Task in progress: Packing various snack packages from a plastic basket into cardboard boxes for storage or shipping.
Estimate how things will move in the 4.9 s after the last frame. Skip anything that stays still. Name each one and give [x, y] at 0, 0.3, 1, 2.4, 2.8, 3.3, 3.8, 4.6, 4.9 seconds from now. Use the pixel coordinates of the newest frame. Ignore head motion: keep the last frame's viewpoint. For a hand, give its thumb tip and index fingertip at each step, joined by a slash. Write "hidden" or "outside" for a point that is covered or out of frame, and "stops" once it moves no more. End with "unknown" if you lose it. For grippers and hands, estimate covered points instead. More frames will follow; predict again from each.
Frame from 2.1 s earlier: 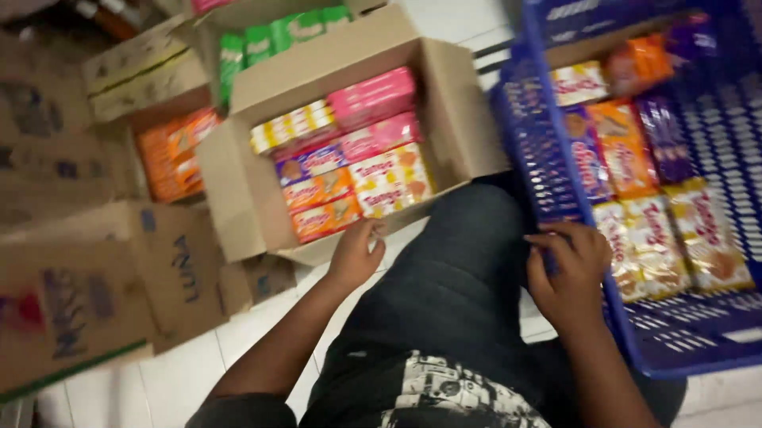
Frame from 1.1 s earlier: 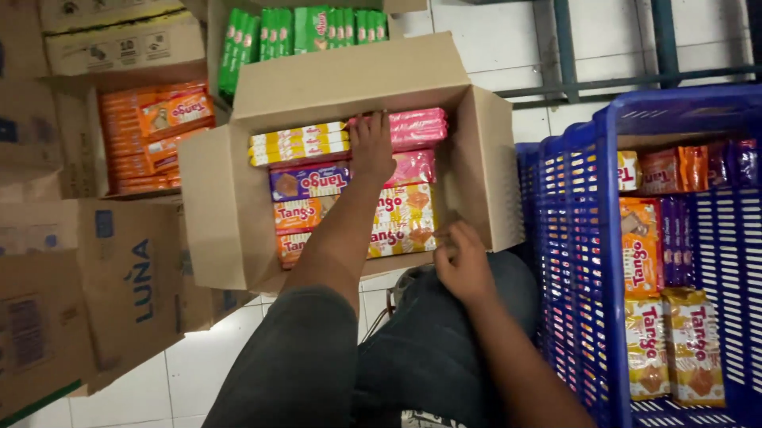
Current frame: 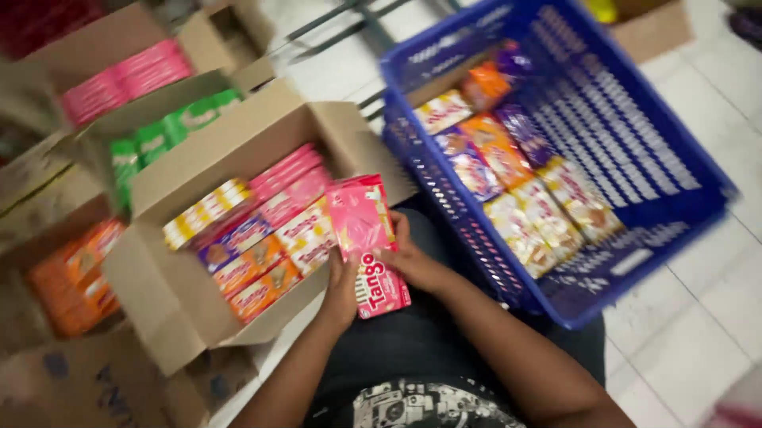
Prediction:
pink Tango wafer pack bunch: [368, 244] [460, 253] [572, 135] [532, 121] [531, 124] [531, 121] [529, 123] [534, 119] [538, 116]
left hand: [361, 252]/[346, 234] [457, 271]/[444, 246] [587, 142]/[555, 161] [513, 169]/[519, 145] [515, 173]/[523, 151] [514, 176]/[521, 145] [511, 173]/[519, 148] [511, 168]/[517, 135] [513, 163]/[519, 131]
right hand: [371, 253]/[379, 216] [467, 298]/[480, 253] [604, 140]/[594, 156] [542, 150]/[552, 137] [548, 143]/[549, 137] [549, 144]/[554, 131] [536, 157]/[554, 137] [530, 159]/[534, 133] [537, 153]/[547, 131]

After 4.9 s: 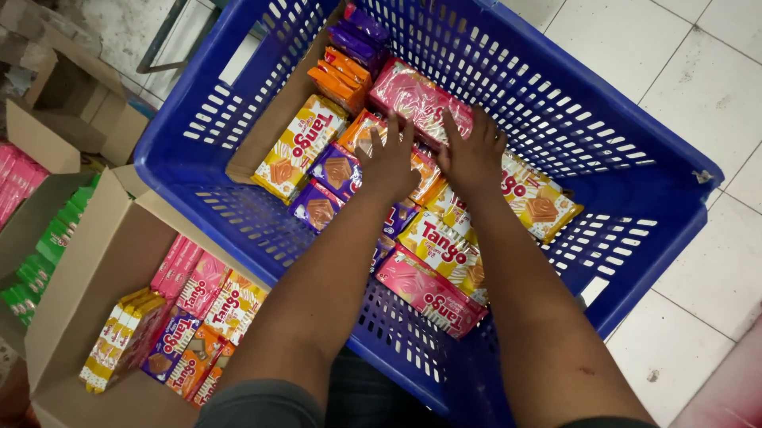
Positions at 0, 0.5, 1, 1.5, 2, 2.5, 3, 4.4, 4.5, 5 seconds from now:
yellow Tango wafer pack bunch: [532, 196] [532, 196] [512, 181] [525, 171] [528, 169] [528, 167] [530, 172] [524, 168] stops
left hand: [414, 173]/[410, 124] [415, 172]/[410, 121] [429, 183]/[431, 138] [431, 181]/[436, 135] [430, 178]/[432, 131] [420, 167]/[423, 126] [424, 162]/[424, 126] [228, 421]/[213, 411] [215, 421]/[199, 414] [206, 406]/[207, 394]
right hand: [443, 145]/[446, 111] [441, 141]/[454, 108] [497, 197]/[510, 169] [493, 187]/[515, 145] [504, 179]/[519, 144] [498, 182]/[518, 144] [470, 168]/[478, 130] [303, 390]/[289, 395] [252, 403]/[236, 400] [229, 375]/[226, 366]

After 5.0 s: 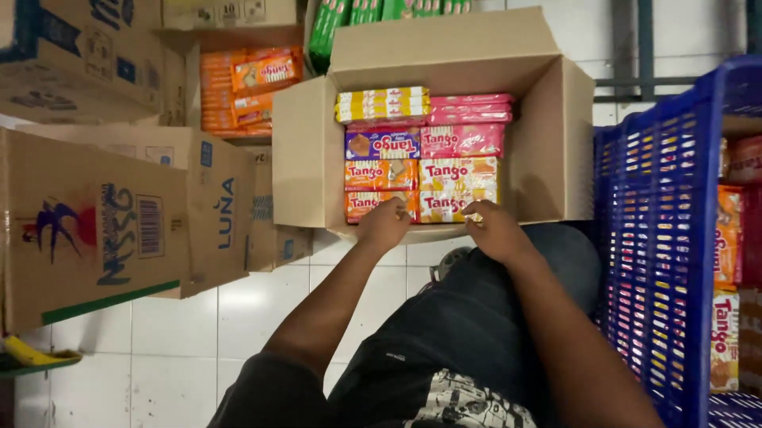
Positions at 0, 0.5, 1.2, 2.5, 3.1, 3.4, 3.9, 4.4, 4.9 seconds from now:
yellow Tango wafer pack bunch: [382, 105] [383, 101] [433, 139] [722, 345] [640, 340] [649, 344] [628, 333] [648, 341] [642, 338]
left hand: [408, 215]/[404, 208] [386, 125]/[385, 94] [441, 145]/[429, 133] [714, 326]/[719, 304] [731, 336]/[721, 309] [735, 339]/[721, 309] stops
right hand: [467, 221]/[464, 213] [475, 208]/[471, 206] [486, 194]/[484, 185] [721, 368]/[733, 356] [650, 372]/[654, 341] [655, 379]/[657, 361] [625, 367]/[643, 329] [637, 338]/[651, 330] [630, 349]/[645, 348]

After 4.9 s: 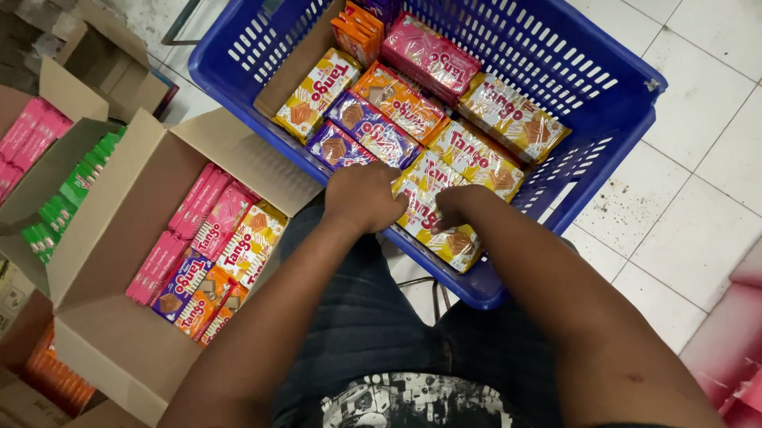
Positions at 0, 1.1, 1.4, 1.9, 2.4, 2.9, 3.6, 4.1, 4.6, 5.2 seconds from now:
yellow Tango wafer pack bunch: [262, 257] [262, 257] [262, 257] [262, 257] [262, 257] [262, 257] [262, 257] [262, 257] [269, 261] [275, 246]
left hand: [403, 195]/[399, 177] [404, 192]/[400, 177] [402, 191]/[398, 179] [403, 192]/[399, 182] [404, 194]/[400, 180] [404, 193]/[401, 179] [397, 182]/[403, 167] [248, 268]/[234, 257] [245, 271]/[255, 281] [260, 261]/[262, 269]
right hand: [432, 235]/[450, 215] [435, 242]/[438, 194] [434, 243]/[427, 208] [422, 238]/[431, 202] [434, 204]/[438, 183] [436, 224]/[436, 202] [415, 184]/[412, 163] [281, 268]/[270, 271] [253, 257]/[249, 256] [248, 257]/[247, 259]

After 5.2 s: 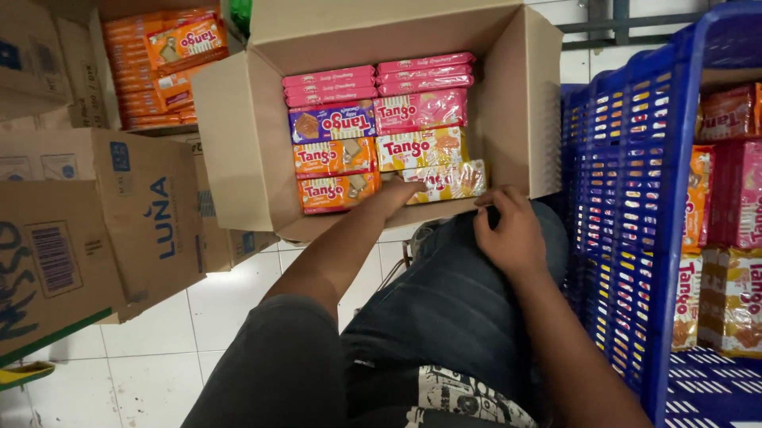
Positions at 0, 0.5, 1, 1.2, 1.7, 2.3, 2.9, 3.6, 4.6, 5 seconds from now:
yellow Tango wafer pack bunch: [441, 182] [445, 180] [433, 172] [434, 199] [565, 365] outside [654, 302] [656, 301] [663, 310] [664, 310]
left hand: [435, 190]/[409, 185] [436, 188]/[405, 175] [418, 185]/[393, 147] [395, 215]/[393, 158] [536, 395]/[588, 314] outside [684, 273]/[680, 255] [658, 279]/[663, 264] [667, 283]/[689, 286] [666, 282]/[689, 283]
right hand: [484, 207]/[478, 205] [487, 203]/[481, 202] [494, 211]/[490, 205] [487, 248]/[518, 204] outside/[598, 369] [755, 366]/outside [665, 312]/[665, 303] [665, 328]/[660, 315] [656, 332]/[655, 308] [660, 328]/[659, 305]

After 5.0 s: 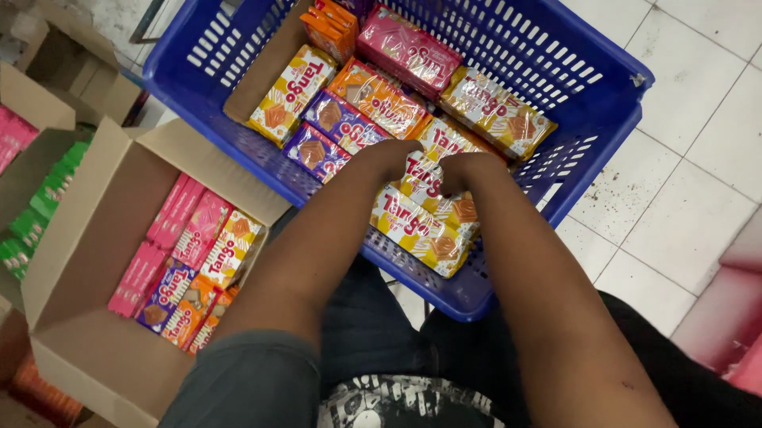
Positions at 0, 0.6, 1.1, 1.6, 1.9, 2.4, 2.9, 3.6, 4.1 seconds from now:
yellow Tango wafer pack bunch: [231, 247] [231, 247] [231, 247] [228, 247] [244, 239] [238, 234] [192, 263] [177, 344] [447, 115]
left hand: [398, 172]/[421, 150] [230, 250]/[227, 237] [229, 291]/[233, 285] [238, 267]/[224, 269] [245, 263]/[249, 263] [233, 256]/[231, 264] [214, 265]/[199, 257] [164, 365]/[144, 294] [420, 96]/[399, 61]
right hand: [445, 195]/[443, 175] [392, 185]/[378, 181] [222, 293]/[219, 291] [223, 279]/[226, 280] [219, 279]/[218, 281] [210, 280]/[213, 281] [212, 276]/[212, 275] [236, 364]/[214, 291] [459, 153]/[469, 119]

